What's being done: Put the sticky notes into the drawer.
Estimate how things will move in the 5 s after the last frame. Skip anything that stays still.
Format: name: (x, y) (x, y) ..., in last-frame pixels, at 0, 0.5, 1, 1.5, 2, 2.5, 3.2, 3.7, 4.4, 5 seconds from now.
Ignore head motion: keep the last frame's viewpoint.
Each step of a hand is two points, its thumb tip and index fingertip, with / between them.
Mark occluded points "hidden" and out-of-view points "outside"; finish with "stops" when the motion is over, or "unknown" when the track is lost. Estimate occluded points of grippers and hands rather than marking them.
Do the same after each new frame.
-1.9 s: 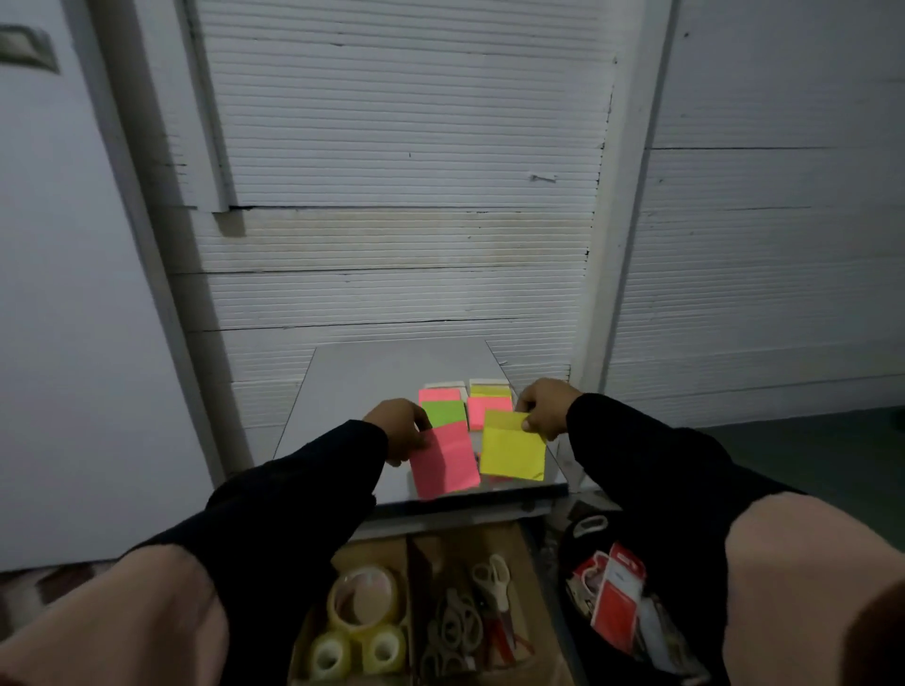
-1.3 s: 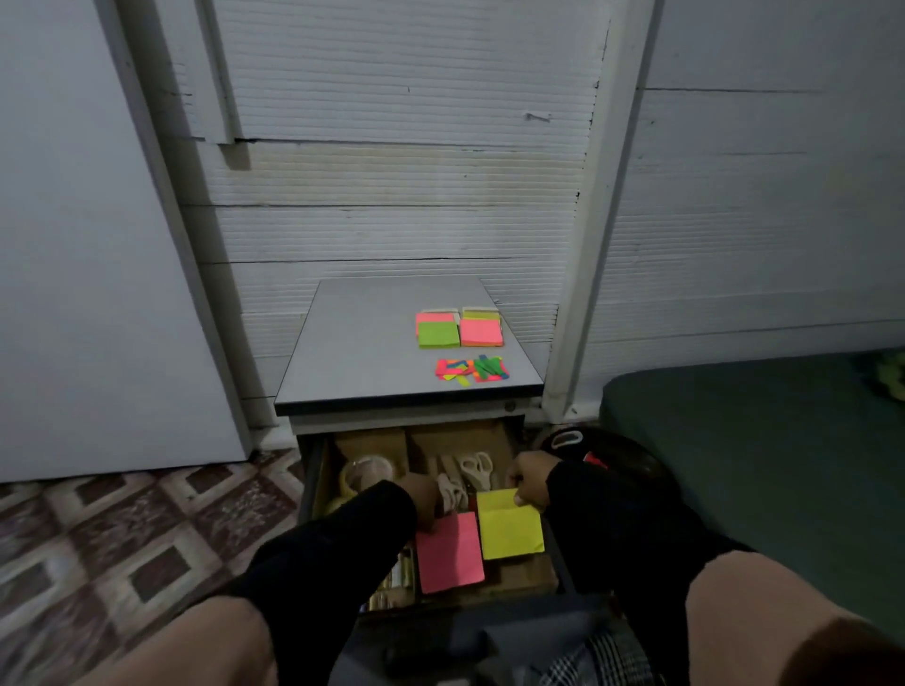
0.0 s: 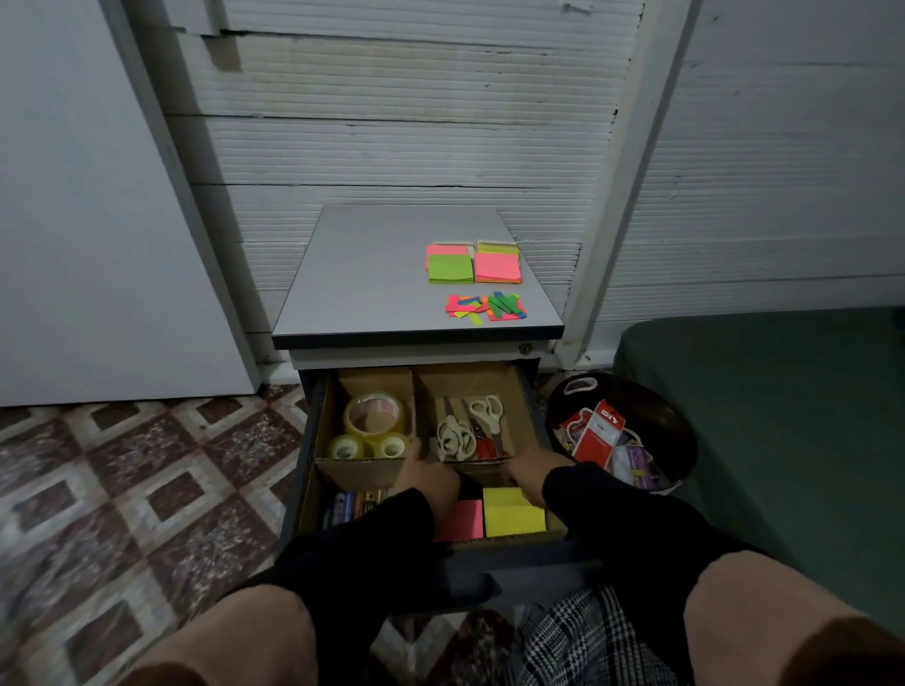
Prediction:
green sticky note pad: (450, 267) (450, 267) (450, 267) (450, 267) (450, 267) (450, 267) (451, 269) (445, 243) (449, 402) (452, 500)
pink sticky note pad: (496, 267) (496, 267) (496, 267) (496, 267) (496, 267) (496, 267) (493, 268) (500, 241) (512, 381) (510, 482)
left hand: (444, 481)/(441, 486) (459, 498)/(445, 476) (444, 420)/(437, 494) (451, 453)/(457, 458) (449, 322)/(451, 325) (449, 262)/(445, 248) (433, 262)/(428, 246) (417, 223)/(422, 222) (424, 372)/(436, 371) (428, 460)/(432, 461)
right hand: (535, 472)/(510, 473) (533, 481)/(518, 482) (523, 508)/(515, 493) (528, 454)/(507, 454) (515, 318)/(503, 321) (504, 270)/(495, 261) (495, 275)/(499, 243) (518, 222)/(508, 216) (526, 355)/(512, 348) (536, 448)/(507, 451)

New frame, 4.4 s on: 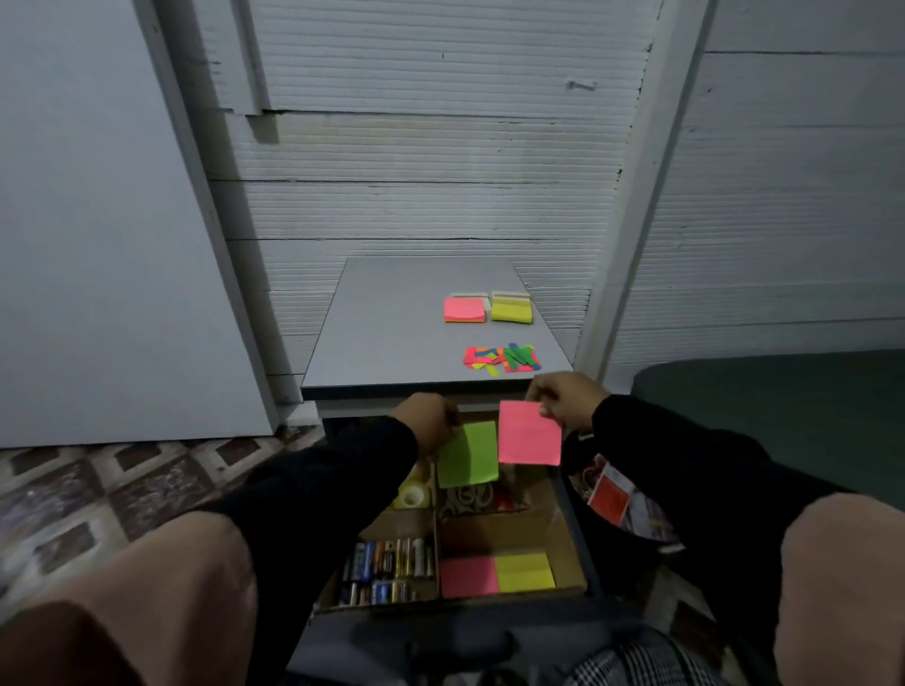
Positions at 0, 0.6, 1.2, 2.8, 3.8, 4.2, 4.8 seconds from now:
green sticky note pad: (468, 454) (471, 551) (476, 571) (480, 575) (470, 576) stops
pink sticky note pad: (529, 433) (528, 534) (529, 565) stops
left hand: (445, 425)/(456, 423) (447, 511)/(451, 511) (455, 527)/(452, 516) (451, 579)/(459, 569) (468, 342)/(465, 345) (465, 315)/(456, 294) (455, 310)/(449, 290)
right hand: (542, 408)/(528, 400) (553, 500)/(524, 502) (555, 523)/(526, 532) (545, 565)/(531, 545) (520, 345)/(500, 351) (516, 314)/(520, 300) (517, 313)/(524, 291)

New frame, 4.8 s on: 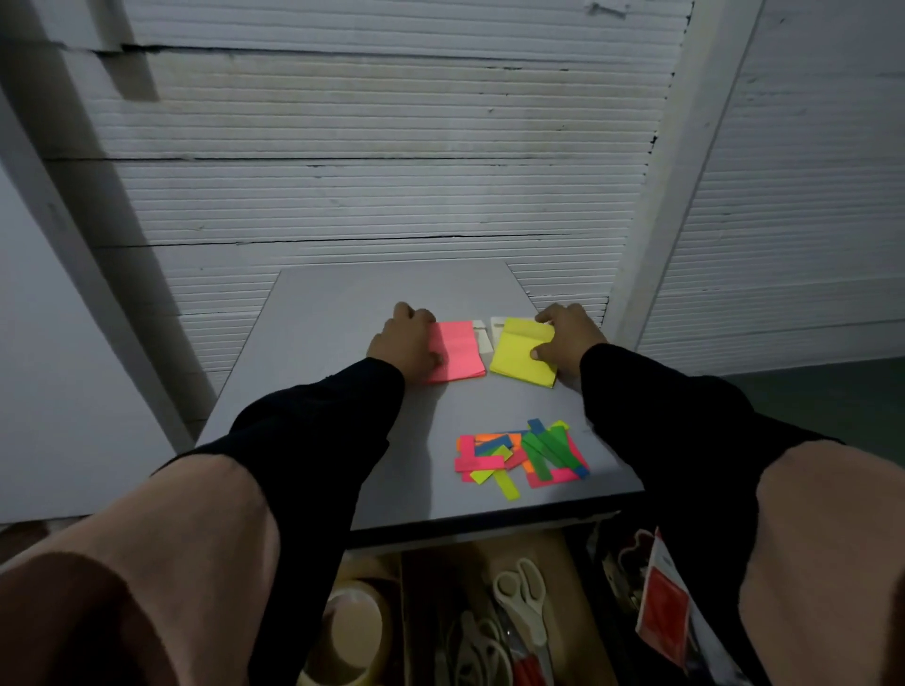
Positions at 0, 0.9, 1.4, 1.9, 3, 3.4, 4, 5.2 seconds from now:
pink sticky note pad: (454, 351) (462, 430) (483, 683) outside outside outside outside outside
yellow sticky note pad: (525, 351) (573, 400) (606, 638) outside outside outside outside outside
left hand: (437, 355)/(427, 321) (414, 410)/(422, 389) (445, 675)/(443, 616) outside outside outside outside (470, 454)/(457, 449)
right hand: (531, 355)/(540, 319) (606, 383)/(591, 357) (638, 605)/(614, 568) outside outside outside outside (566, 448)/(548, 440)

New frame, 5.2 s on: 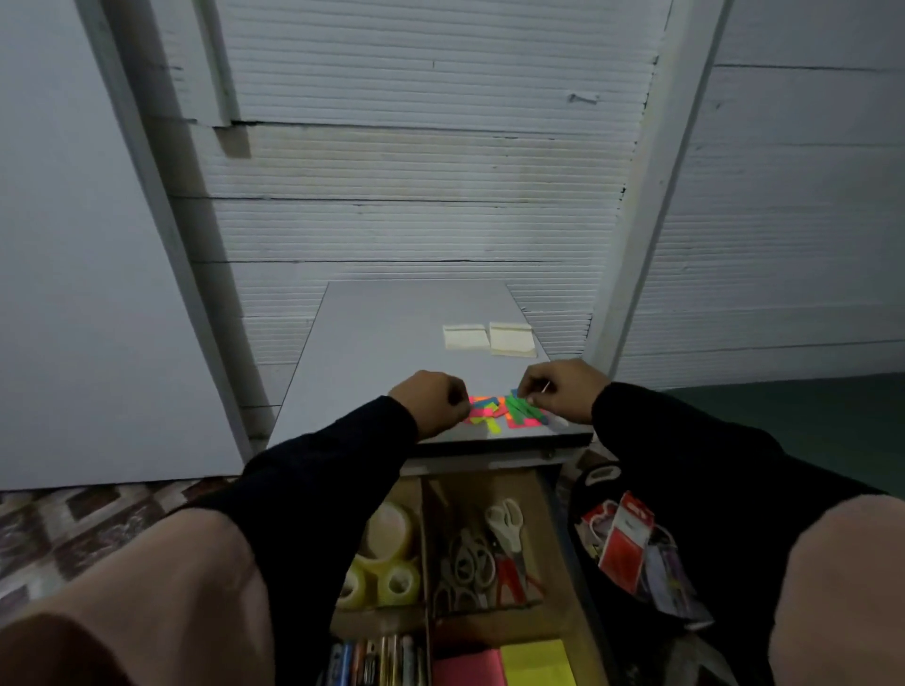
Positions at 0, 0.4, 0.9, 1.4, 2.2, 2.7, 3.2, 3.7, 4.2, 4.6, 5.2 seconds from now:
white sticky note pad: (465, 337) (465, 337) (454, 360) (440, 359) (451, 395) (492, 595) (513, 652) (541, 662) stops
white sticky note pad: (512, 338) (512, 338) (513, 350) (523, 352) (557, 363) (577, 476) (592, 527) (594, 542) (574, 563) (534, 606) (497, 652)
left hand: (469, 397)/(461, 398) (460, 364)/(457, 332) (445, 355)/(434, 352) (440, 364)/(409, 344) (449, 408)/(435, 376) (482, 618)/(476, 567) (498, 673)/(483, 630) outside/(511, 682) (533, 671)/(557, 644) (459, 675)/(486, 645) outside/(409, 610)
right hand: (530, 396)/(520, 393) (517, 350)/(513, 340) (514, 357)/(535, 357) (533, 357)/(552, 360) (568, 390)/(561, 372) (586, 518)/(575, 485) (606, 533)/(598, 521) (607, 588)/(617, 524) (619, 542)/(598, 543) (578, 631)/(575, 603) (537, 665)/(548, 629)

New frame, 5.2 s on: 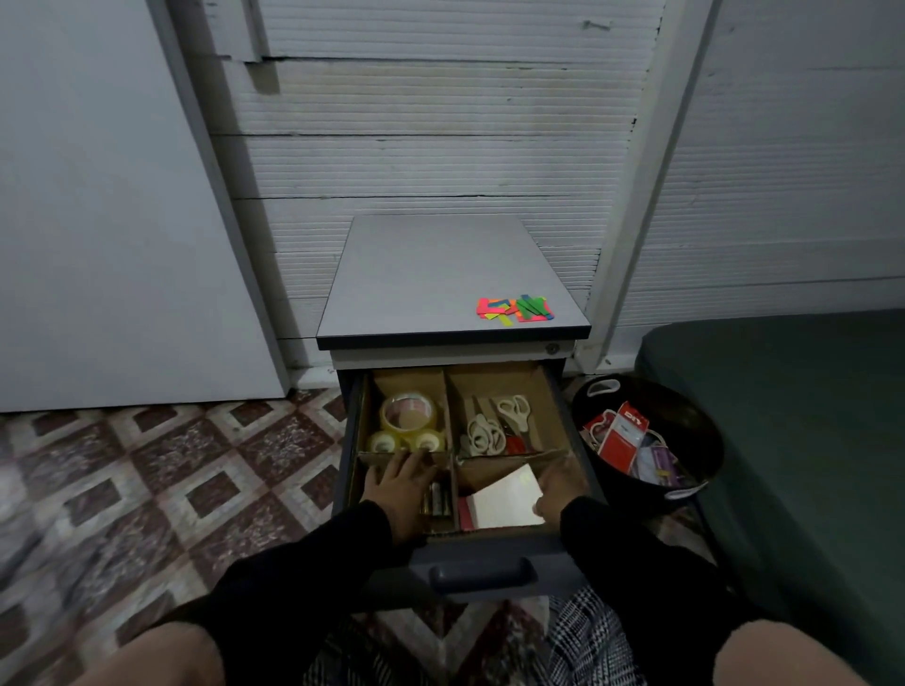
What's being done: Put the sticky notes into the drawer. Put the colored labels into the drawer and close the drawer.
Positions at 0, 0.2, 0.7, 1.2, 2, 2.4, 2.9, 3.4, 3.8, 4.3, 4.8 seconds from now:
white sticky note pad: (506, 501) (499, 508) (489, 512) stops
pink label strip: hidden hidden hidden hidden hidden (467, 306) (457, 299) (469, 305) (481, 302) stops
green label strip: hidden hidden hidden hidden hidden (514, 294) (531, 285) (520, 303) (519, 303) (540, 291) (542, 293)
left hand: (423, 516)/(436, 459) (422, 518)/(438, 466) (424, 528)/(436, 478) (448, 441)/(452, 431) (482, 306)/(490, 301) (452, 301)/(451, 304) (448, 297)/(445, 297) (458, 302)/(455, 298) (471, 300)/(469, 298) (480, 295)/(480, 290) (469, 293)/(480, 296)
right hand: (538, 500)/(548, 481) (536, 508)/(536, 496) (535, 505)/(537, 489) (546, 461)/(534, 467) (536, 317)/(551, 309) (516, 307)/(524, 301) (535, 288)/(538, 289) (528, 307)/(532, 303) (535, 299)/(533, 300) (538, 292)/(542, 287) (539, 295)/(546, 288)

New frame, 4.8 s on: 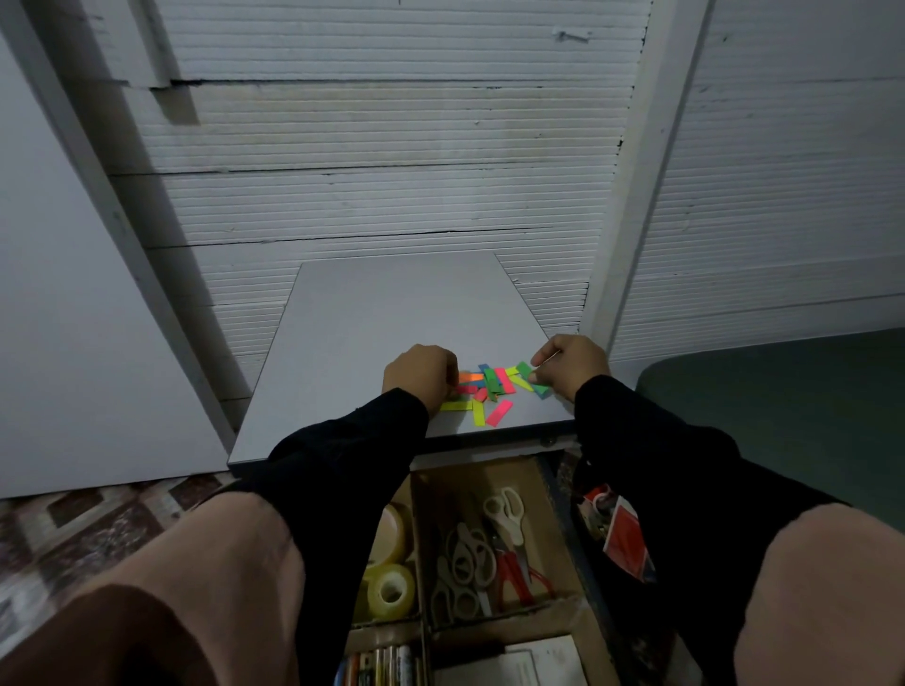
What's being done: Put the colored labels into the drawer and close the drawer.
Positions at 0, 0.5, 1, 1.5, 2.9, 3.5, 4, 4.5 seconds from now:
pink label strip: (464, 389) (433, 394) (399, 504) (381, 645) (411, 655) (456, 681) outside outside
green label strip: (533, 379) (518, 396) (484, 559) outside outside stops
left hand: (438, 378)/(453, 379) (418, 394)/(419, 393) (375, 508)/(379, 499) (360, 657)/(361, 653) (408, 670)/(411, 666) (397, 658)/(391, 641) outside/(363, 630) outside/(367, 638)
right hand: (528, 375)/(536, 364) (522, 393)/(523, 387) (495, 544)/(493, 544) outside (438, 652)/(443, 647) (465, 681)/(470, 675) (472, 678)/outside (472, 682)/(472, 683)

